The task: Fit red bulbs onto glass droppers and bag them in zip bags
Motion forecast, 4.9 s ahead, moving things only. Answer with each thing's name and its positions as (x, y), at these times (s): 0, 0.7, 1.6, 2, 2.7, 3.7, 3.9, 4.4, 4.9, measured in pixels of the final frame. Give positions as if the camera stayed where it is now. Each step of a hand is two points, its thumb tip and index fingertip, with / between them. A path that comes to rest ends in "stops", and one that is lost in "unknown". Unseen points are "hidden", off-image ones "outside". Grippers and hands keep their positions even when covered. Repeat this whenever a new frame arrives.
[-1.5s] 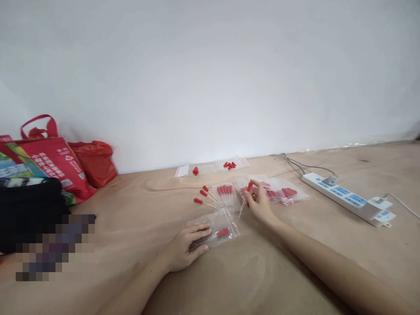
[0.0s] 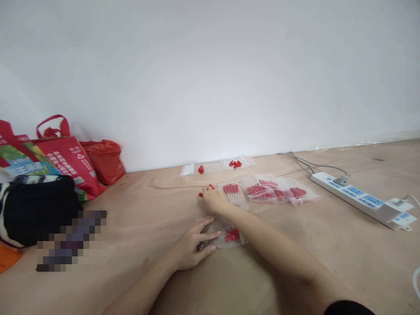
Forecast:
glass dropper with red bulb: (208, 200) (254, 206) (230, 225) hidden hidden hidden hidden hidden hidden
glass dropper with red bulb: (217, 195) (217, 195) (217, 195) (217, 195) (216, 195) (254, 204) (246, 209) (230, 220) hidden
left hand: (213, 249)/(221, 235) (211, 246)/(219, 226) (212, 246)/(217, 223) (212, 246)/(219, 226) (213, 247)/(219, 229) (213, 244)/(220, 229) stops
right hand: (206, 198)/(202, 193) (255, 196)/(260, 192) (236, 222)/(240, 220) (238, 235)/(234, 228) (219, 196)/(214, 194) (257, 197)/(262, 193) (249, 204)/(256, 202) (234, 218)/(236, 217) (232, 197)/(230, 199)

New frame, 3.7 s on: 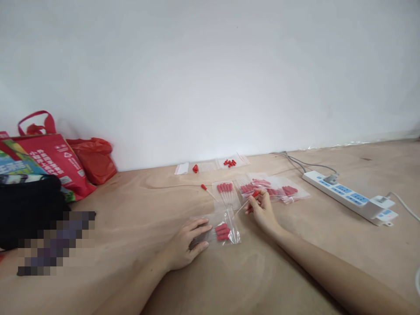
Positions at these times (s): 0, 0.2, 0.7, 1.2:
glass dropper with red bulb: (246, 204) (239, 208) (223, 220) hidden
right hand: (249, 196)/(255, 193) (242, 203)/(249, 201) (227, 218)/(230, 217) (225, 197)/(224, 199)

